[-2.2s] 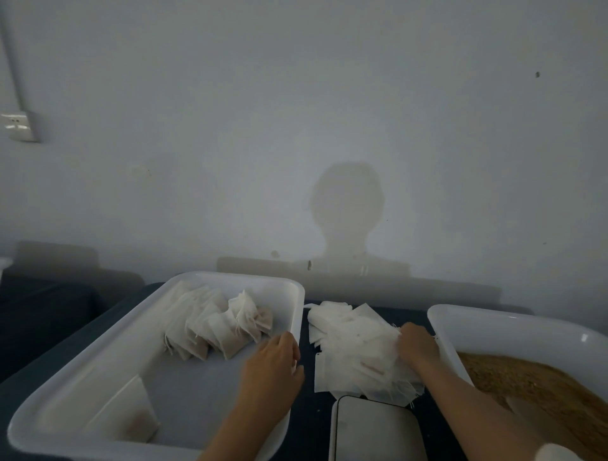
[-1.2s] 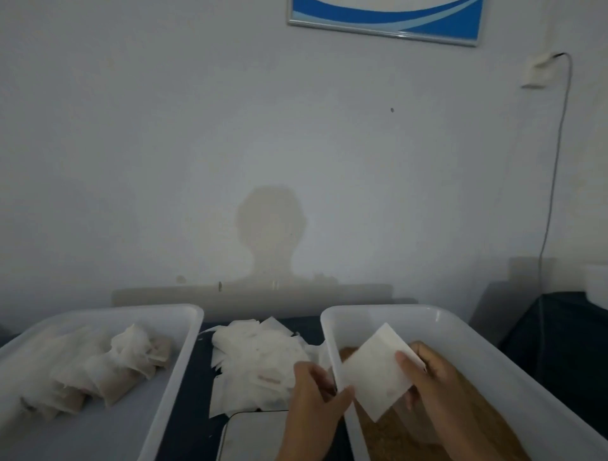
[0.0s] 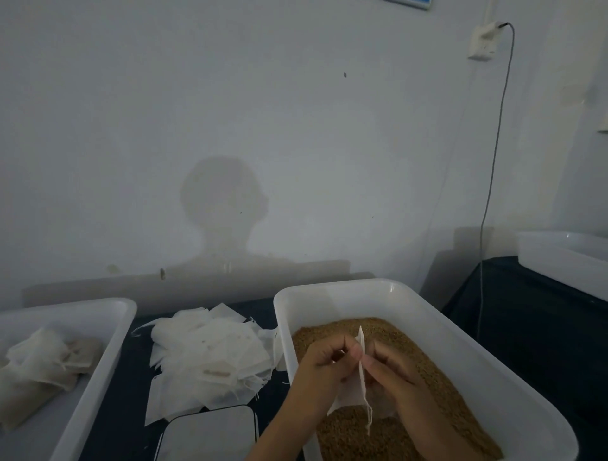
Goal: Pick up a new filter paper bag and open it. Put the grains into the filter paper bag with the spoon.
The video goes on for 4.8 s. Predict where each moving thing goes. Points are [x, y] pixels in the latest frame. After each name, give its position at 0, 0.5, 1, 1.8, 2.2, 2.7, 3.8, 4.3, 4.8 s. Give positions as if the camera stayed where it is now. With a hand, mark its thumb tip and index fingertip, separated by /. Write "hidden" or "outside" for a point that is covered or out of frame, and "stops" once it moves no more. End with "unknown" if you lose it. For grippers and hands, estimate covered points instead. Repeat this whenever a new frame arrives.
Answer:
white filter paper bag: [355, 378] [362, 386] [362, 372] [341, 367] [338, 378] [328, 386] [336, 406] [339, 377] [341, 371]
clear plastic scoop: [382, 405] [382, 405] [382, 405] [447, 386] [405, 446] [415, 378] [396, 352] [406, 357] [387, 395]
left hand: [358, 350]/[364, 369] [359, 359]/[358, 369] [366, 359]/[352, 358] [351, 349]/[354, 340] [348, 356]/[353, 349] [341, 367]/[343, 358] [349, 378]/[348, 377] [335, 351]/[335, 358] [336, 342]/[343, 348]
right hand: [361, 357]/[355, 374] [366, 353]/[371, 381] [382, 355]/[393, 383] [477, 356]/[464, 346] [419, 430]/[410, 419] [453, 386]/[446, 378] [426, 337]/[417, 316] [441, 380]/[452, 377] [418, 413]/[415, 379]

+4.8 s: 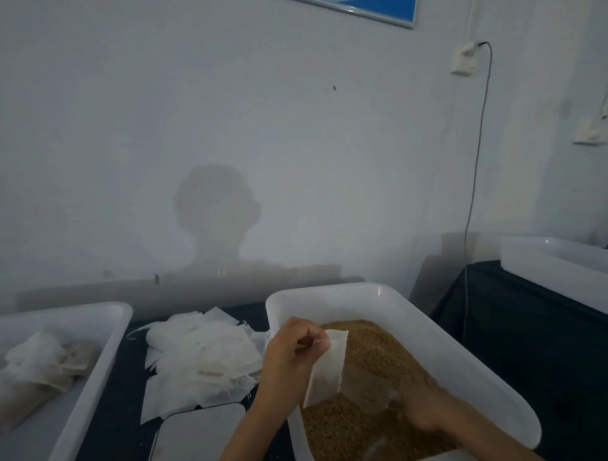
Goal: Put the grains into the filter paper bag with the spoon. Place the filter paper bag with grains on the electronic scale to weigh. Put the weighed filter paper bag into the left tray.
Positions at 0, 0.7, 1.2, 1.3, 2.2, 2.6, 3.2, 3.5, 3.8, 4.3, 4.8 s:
white filter paper bag: [327, 367] [222, 383] [189, 427] [194, 427] [198, 432] [198, 432] [203, 428] [198, 400] [240, 357] [358, 379] [361, 382]
left hand: [323, 340]/[328, 345] [203, 348]/[205, 356] [176, 421]/[166, 434] [183, 419]/[170, 436] [153, 402]/[147, 379] [162, 411]/[155, 393] [200, 396]/[188, 384] [195, 371]/[191, 376] [216, 332]/[214, 337] [251, 365]/[252, 362] [248, 373]/[251, 369]
right hand: [401, 408]/[399, 377] [218, 380]/[222, 370] [198, 403]/[205, 419] [205, 402]/[215, 420] [235, 369]/[224, 350] [236, 382]/[226, 365] [219, 399]/[225, 382] [205, 392]/[218, 364] [227, 385]/[237, 357] [374, 386]/[368, 373] [378, 386]/[364, 364]

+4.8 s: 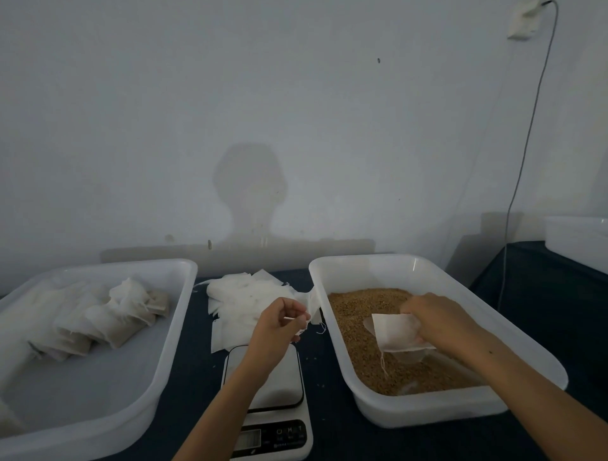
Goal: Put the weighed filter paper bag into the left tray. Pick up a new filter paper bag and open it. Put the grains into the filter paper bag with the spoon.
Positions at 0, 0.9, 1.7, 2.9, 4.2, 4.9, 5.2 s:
white filter paper bag: [399, 333] [394, 304] [266, 339] [262, 360] [73, 374] [0, 413] outside
left hand: [302, 316]/[305, 312] [325, 312]/[333, 305] [254, 323]/[246, 353] [232, 333]/[228, 322] [63, 355]/[56, 362] [12, 380]/outside [169, 334]/[160, 335]
right hand: [414, 336]/[402, 319] [382, 323]/[380, 305] [277, 330]/[275, 338] [291, 322]/[287, 316] [100, 330]/[91, 324] [79, 366]/[69, 365] [251, 279]/[243, 282]

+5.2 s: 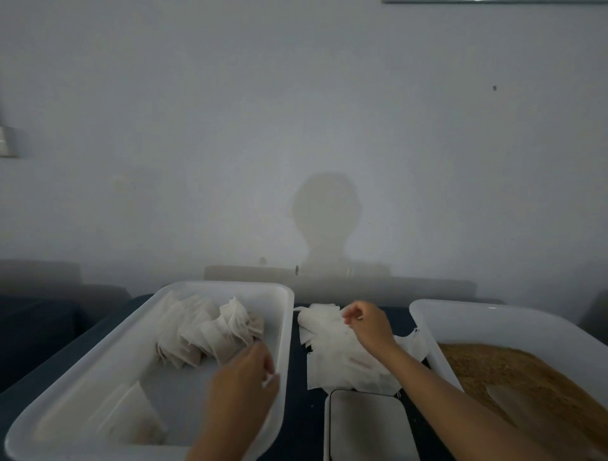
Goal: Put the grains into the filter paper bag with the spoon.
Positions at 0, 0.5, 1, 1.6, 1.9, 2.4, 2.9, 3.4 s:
white filter paper bag: hidden hidden hidden [383, 314] [444, 351] [473, 387] [472, 386] [479, 386]
left hand: [283, 367]/[277, 366] [310, 360]/[305, 356] [308, 356]/[304, 354] [356, 341]/[338, 327] [409, 342]/[412, 353] [471, 358]/[477, 376] [457, 370]/[465, 381] [454, 369]/[452, 373]
right hand: [353, 317]/[344, 319] [337, 345]/[347, 330] [364, 318]/[370, 332] [388, 289]/[392, 309] [459, 314]/[434, 319] [470, 366]/[465, 382] [466, 380]/[468, 394] [484, 374]/[489, 391]

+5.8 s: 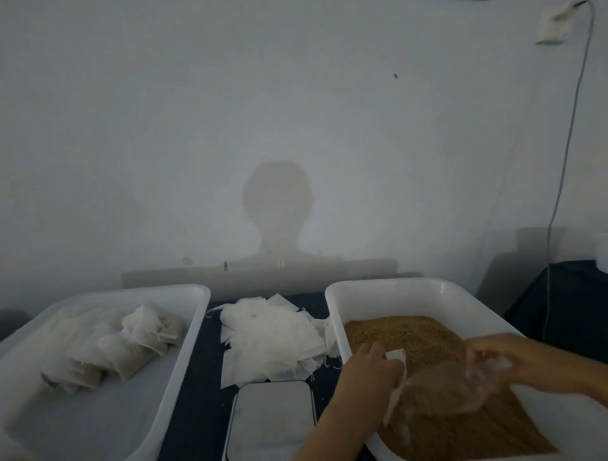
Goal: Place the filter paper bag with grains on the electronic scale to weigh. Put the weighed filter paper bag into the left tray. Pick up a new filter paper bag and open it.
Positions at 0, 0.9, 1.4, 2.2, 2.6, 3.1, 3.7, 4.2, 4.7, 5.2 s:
white filter paper bag: [395, 382] [393, 411] [395, 412] [395, 395] [394, 398] [396, 405] [399, 377] [369, 347] [273, 369] [277, 399]
clear plastic scoop: [448, 388] [451, 355] [448, 346] [436, 422] [453, 391] [437, 346] [456, 365] [419, 382] [422, 377] [422, 377]
left hand: [387, 371]/[392, 363] [412, 384]/[405, 378] [410, 384]/[403, 382] [394, 363]/[394, 363] [391, 364]/[392, 365] [398, 370]/[397, 370] [387, 345]/[391, 350] [354, 315]/[358, 320] [264, 337]/[266, 336] [265, 370]/[256, 349]
right hand: [488, 400]/[485, 394] [481, 345]/[470, 335] [478, 327]/[462, 323] [465, 413]/[458, 402] [497, 399]/[486, 386] [470, 342]/[459, 329] [479, 382]/[483, 367] [448, 397]/[447, 365] [281, 362]/[286, 361] [295, 379]/[289, 365]

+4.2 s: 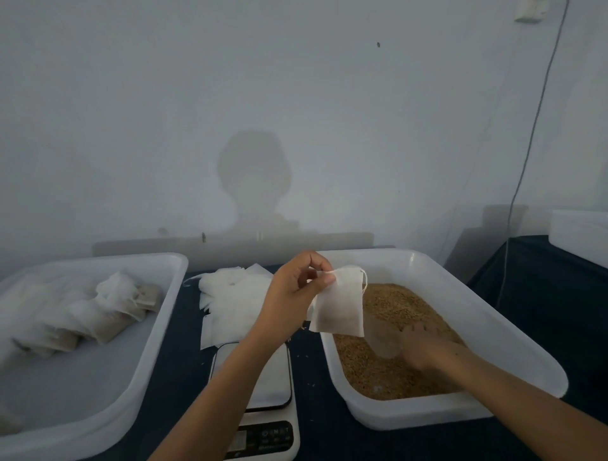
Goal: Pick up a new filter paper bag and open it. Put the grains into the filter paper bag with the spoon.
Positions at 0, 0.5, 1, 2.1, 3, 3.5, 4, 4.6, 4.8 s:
white filter paper bag: [339, 302] [250, 325] [254, 354] [254, 357] [244, 346] [103, 330] outside outside outside
left hand: [328, 276]/[331, 279] [241, 296]/[243, 295] [242, 330]/[233, 311] [215, 330]/[215, 318] [257, 316]/[249, 318] [103, 304]/[90, 313] outside/[4, 370] [103, 305]/[91, 290] [126, 302]/[115, 301]
right hand: [410, 350]/[411, 324] [257, 319]/[262, 320] [271, 337]/[266, 326] [290, 326]/[278, 306] [253, 312]/[252, 304] [155, 306]/[141, 291] [112, 366]/[94, 377] [245, 304]/[241, 294] [244, 320]/[246, 297]

